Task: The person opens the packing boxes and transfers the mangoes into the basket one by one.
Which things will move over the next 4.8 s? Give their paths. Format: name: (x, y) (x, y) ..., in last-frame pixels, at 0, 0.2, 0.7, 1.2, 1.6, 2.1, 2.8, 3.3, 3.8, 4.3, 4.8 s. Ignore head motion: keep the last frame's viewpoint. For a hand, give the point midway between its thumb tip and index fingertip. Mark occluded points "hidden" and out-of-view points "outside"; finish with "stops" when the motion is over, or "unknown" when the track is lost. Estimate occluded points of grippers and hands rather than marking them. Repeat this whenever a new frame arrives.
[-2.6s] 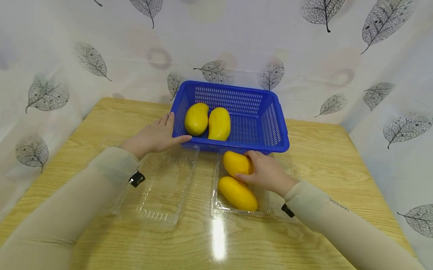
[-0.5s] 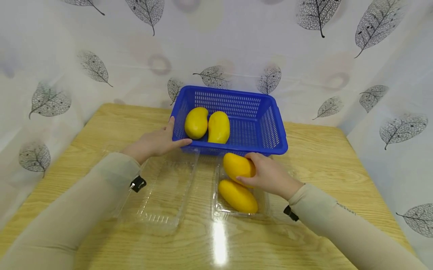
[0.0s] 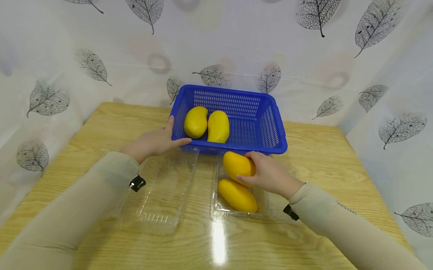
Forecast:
orange-yellow mango: (239, 167) (240, 168) (240, 166) (240, 166) (241, 167) (241, 167) (242, 167) (242, 167) (242, 164) (241, 162) (243, 159)

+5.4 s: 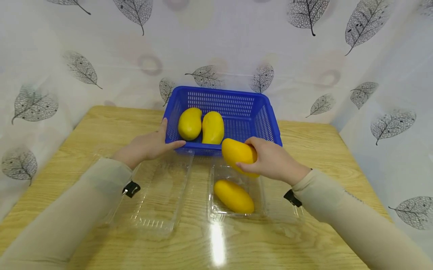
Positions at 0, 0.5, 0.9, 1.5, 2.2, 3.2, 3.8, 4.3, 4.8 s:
orange-yellow mango: (239, 156) (241, 151) (243, 147) (243, 132) (243, 124) (237, 126) (236, 132) stops
right hand: (241, 158) (241, 151) (243, 146) (243, 130) (244, 122) (238, 127) (237, 132) stops

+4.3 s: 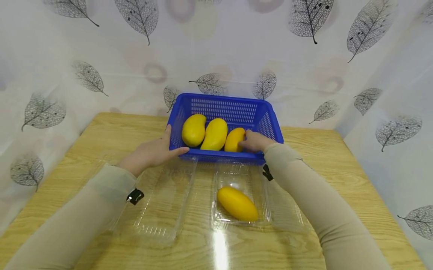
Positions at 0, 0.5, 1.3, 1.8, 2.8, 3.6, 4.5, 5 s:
orange-yellow mango: (237, 204) (237, 204) (237, 204) (237, 204) (237, 203) (237, 196) (239, 193) (239, 191)
right hand: (242, 139) (241, 138) (238, 164) (232, 196) (230, 197) (232, 191) (234, 188) (235, 185)

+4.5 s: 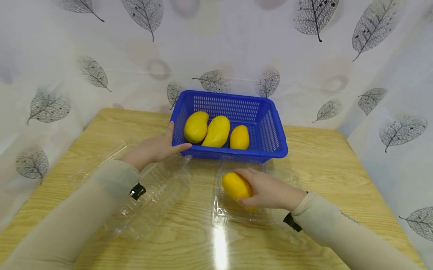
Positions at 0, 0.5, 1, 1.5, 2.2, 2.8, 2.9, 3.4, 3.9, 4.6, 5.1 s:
orange-yellow mango: (240, 191) (241, 188) (245, 182) (245, 177) (247, 172) (251, 165) (251, 164) (257, 154) (260, 142) (258, 129) (257, 128)
right hand: (236, 185) (237, 182) (239, 177) (240, 171) (243, 166) (247, 159) (247, 157) (252, 148) (256, 134) (257, 120) (255, 120)

